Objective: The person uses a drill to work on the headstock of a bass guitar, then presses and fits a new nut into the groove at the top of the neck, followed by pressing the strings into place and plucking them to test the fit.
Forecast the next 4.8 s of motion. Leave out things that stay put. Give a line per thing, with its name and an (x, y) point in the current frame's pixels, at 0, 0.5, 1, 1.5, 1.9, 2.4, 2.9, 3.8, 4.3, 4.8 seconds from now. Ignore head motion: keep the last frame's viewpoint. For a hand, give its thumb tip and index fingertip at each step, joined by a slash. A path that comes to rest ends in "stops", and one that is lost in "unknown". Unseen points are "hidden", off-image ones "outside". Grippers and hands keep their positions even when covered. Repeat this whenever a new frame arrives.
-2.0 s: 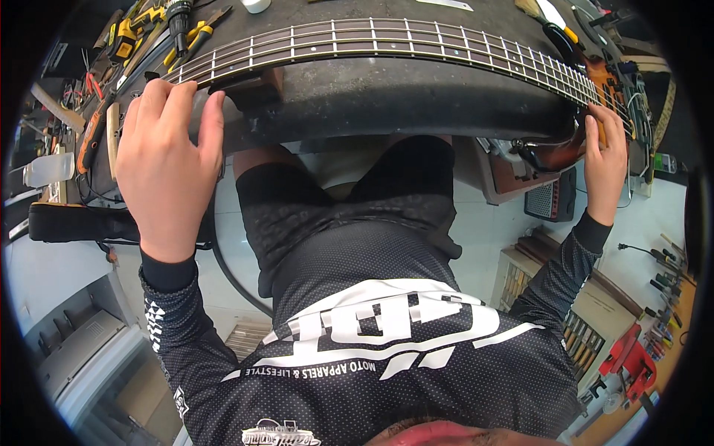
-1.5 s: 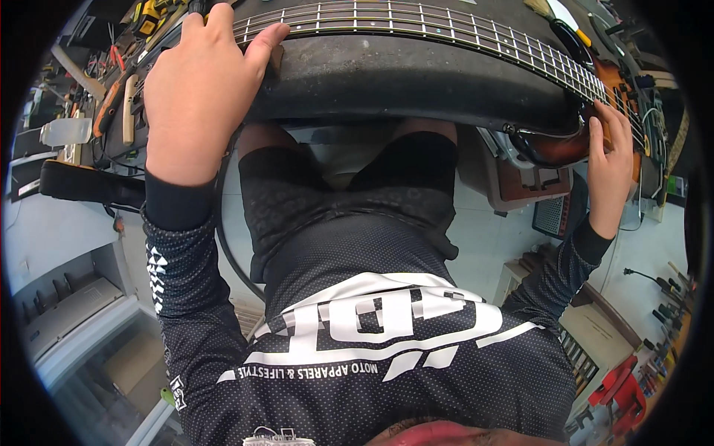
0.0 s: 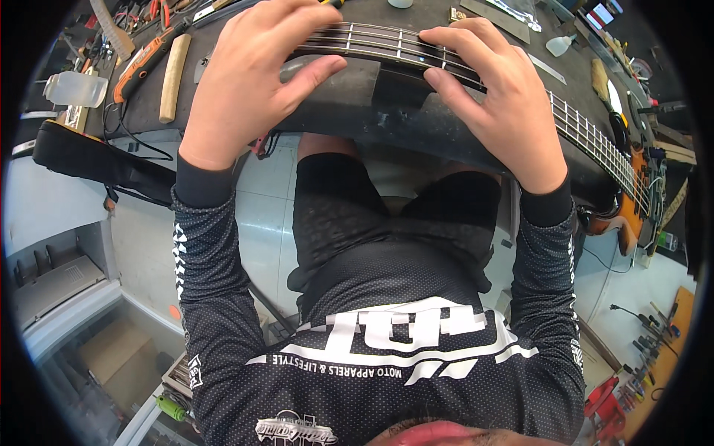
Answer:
left hand: (333, 54)/(337, 12) (331, 57)/(330, 20) (321, 57)/(330, 25) (314, 63)/(325, 33) (309, 66)/(324, 39) (237, 96)/(227, 84) (249, 99)/(229, 108) (219, 96)/(248, 115) (299, 128)/(298, 131) (315, 103)/(311, 105)
right hand: (434, 73)/(427, 37) (438, 73)/(431, 40) (441, 75)/(431, 47) (448, 80)/(432, 55) (454, 92)/(433, 65) (450, 132)/(440, 117) (434, 139)/(430, 134) (433, 144)/(431, 137) (411, 152)/(419, 144) (400, 146)/(412, 141)

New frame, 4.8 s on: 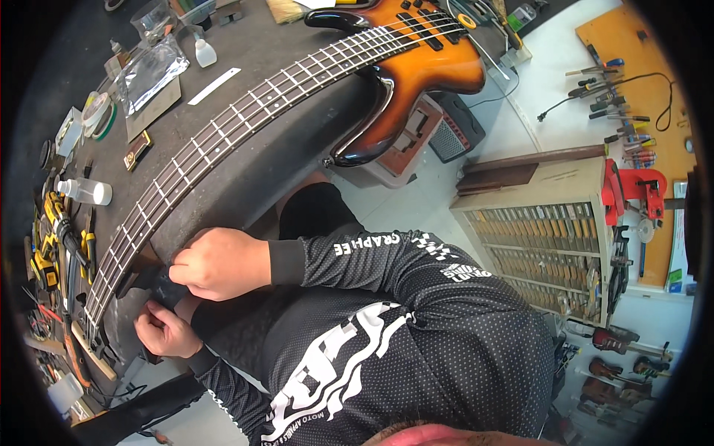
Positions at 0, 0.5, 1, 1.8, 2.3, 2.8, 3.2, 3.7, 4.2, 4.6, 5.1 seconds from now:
left hand: (148, 301)/(148, 304) (147, 299)/(148, 306) (148, 299)/(148, 304) (150, 301)/(150, 304) (151, 301)/(151, 306) (151, 303)/(152, 307) (163, 296)/(162, 302) (117, 304)/(86, 290) (115, 304)/(88, 287) (115, 320)/(90, 301) (112, 333)/(97, 316)
right hand: (192, 285)/(191, 276) (193, 287)/(192, 278) (193, 285)/(193, 278) (188, 297)/(182, 287) (155, 249)/(139, 214) (152, 242)/(141, 223) (167, 228)/(136, 214) (146, 252)/(112, 253) (151, 248)/(112, 249) (212, 250)/(181, 265) (250, 240)/(222, 243)

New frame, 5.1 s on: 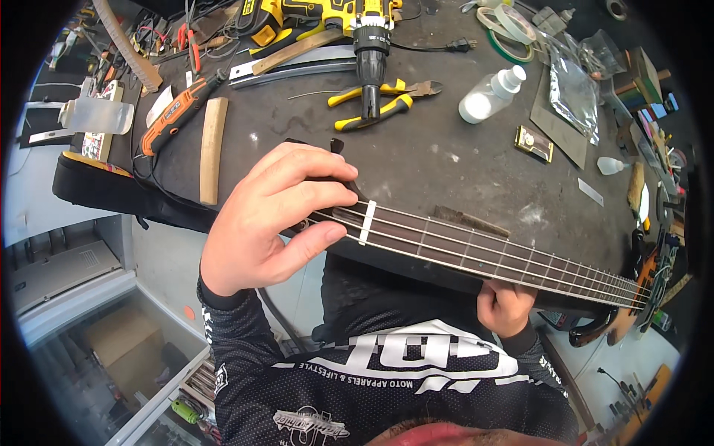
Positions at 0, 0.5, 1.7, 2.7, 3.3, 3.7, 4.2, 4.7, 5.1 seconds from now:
left hand: (337, 233)/(345, 198) (344, 208)/(340, 197) (377, 256)/(407, 212) (402, 265)/(432, 216) (436, 278)/(472, 228) (499, 288)/(533, 245) (538, 291)/(566, 253) (519, 278)/(570, 246) (456, 322)/(482, 313)
right hand: (493, 287)/(485, 271) (485, 281)/(480, 264) (482, 282)/(478, 266) (468, 285)/(469, 270) (474, 282)/(473, 264) (476, 282)/(477, 257) (468, 289)/(473, 262) (463, 274)/(459, 254) (451, 297)/(454, 272)

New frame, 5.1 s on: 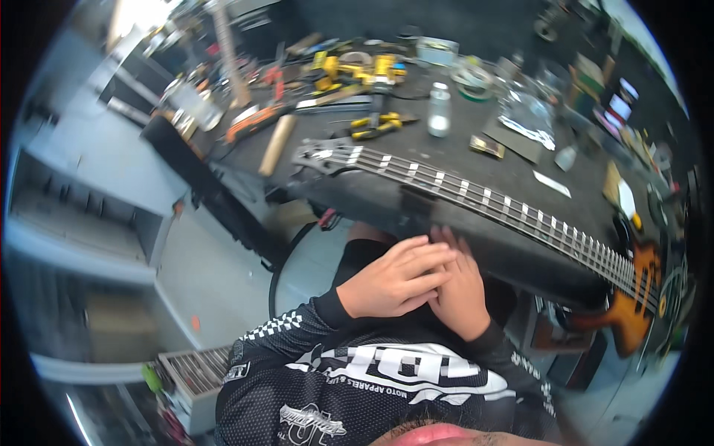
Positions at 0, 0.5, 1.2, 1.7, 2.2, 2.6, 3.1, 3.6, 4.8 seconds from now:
left hand: (431, 294)/(450, 274) (347, 321)/(369, 305) (355, 312)/(376, 298) (352, 310)/(370, 296) (350, 308)/(368, 295) unknown
right hand: (430, 278)/(430, 249) (462, 336)/(455, 316) (457, 340)/(450, 317) (452, 339)/(447, 316) (450, 338)/(445, 317) (452, 338)/(445, 317) (451, 338)/(445, 317) (451, 338)/(445, 318) (456, 343)/(449, 319)

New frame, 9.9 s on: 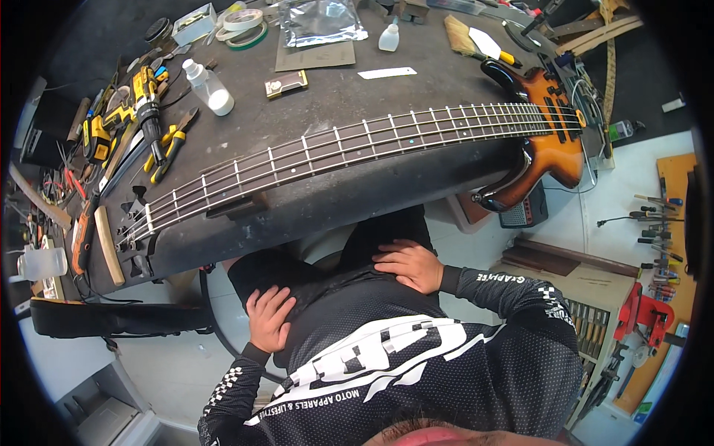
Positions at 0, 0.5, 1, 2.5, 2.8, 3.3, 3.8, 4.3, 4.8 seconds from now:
left hand: (290, 323)/(292, 299) (292, 323)/(295, 298) (296, 322)/(299, 296) (291, 324)/(292, 301) (290, 322)/(291, 300) (290, 324)/(290, 301) (211, 270)/(208, 264) (199, 214)/(171, 184) (197, 212)/(173, 189)
right hand: (397, 280)/(375, 266) (401, 279)/(378, 266) (402, 278)/(384, 263) (395, 280)/(374, 266) (393, 280)/(373, 265) (392, 282)/(372, 267) (350, 270)/(326, 271) (254, 191)/(234, 164) (249, 189)/(232, 163)

